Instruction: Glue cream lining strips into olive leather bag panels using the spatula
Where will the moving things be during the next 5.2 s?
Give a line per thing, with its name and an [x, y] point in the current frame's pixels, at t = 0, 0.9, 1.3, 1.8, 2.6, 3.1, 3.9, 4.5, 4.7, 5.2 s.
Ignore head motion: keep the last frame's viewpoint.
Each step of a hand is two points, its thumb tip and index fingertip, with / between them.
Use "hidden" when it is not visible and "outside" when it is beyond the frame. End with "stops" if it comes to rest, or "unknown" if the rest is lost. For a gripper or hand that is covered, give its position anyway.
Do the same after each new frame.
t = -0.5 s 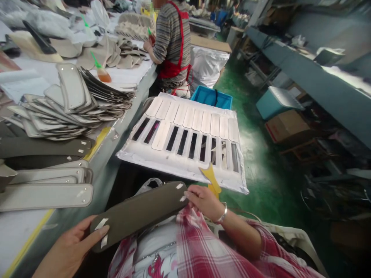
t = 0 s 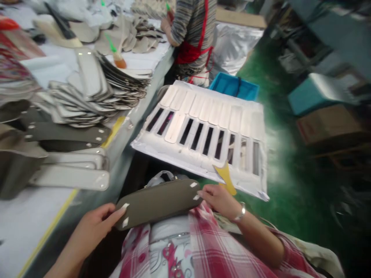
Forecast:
olive leather panel with white tabs: [159, 203] [161, 204] [158, 207] [165, 202] [163, 203] [161, 199] [153, 202] [147, 207] [148, 205] [151, 202]
left hand: [127, 212]/[117, 221] [115, 216]/[109, 224] [192, 213]/[190, 183] [201, 206]/[197, 181] [200, 207]/[197, 181] [198, 208]/[201, 192] [116, 212]/[111, 222] [115, 216]/[106, 222] [115, 215]/[107, 221] [115, 213]/[114, 207]
right hand: [201, 193]/[210, 204] [193, 195]/[206, 206] [201, 194]/[211, 205] [203, 191]/[212, 203] [201, 193]/[208, 195] [199, 189]/[205, 192] [122, 233]/[121, 198] [120, 234]/[118, 201] [118, 236]/[118, 199] [123, 229]/[120, 198]

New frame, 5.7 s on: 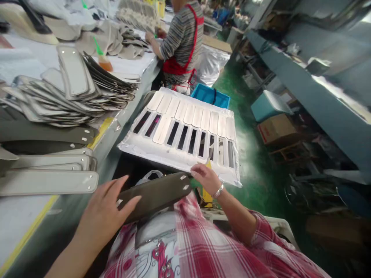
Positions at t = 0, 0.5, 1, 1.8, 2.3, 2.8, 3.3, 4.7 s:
olive leather panel with white tabs: [154, 196] [154, 197] [157, 195] [156, 192] [155, 193] [146, 196] [149, 196] [153, 198]
left hand: [136, 197]/[127, 176] [187, 197]/[182, 176] [190, 193]/[185, 173] [191, 190]/[183, 171] [179, 200]/[183, 188] [139, 210]/[132, 187] [104, 216]/[108, 197] [160, 214]/[149, 186]
right hand: [191, 173]/[191, 171] [189, 183]/[194, 187] [189, 182]/[196, 187] [190, 181]/[196, 185] [188, 179]/[191, 174] [157, 207]/[151, 181] [134, 223]/[128, 186] [157, 183]/[167, 181]

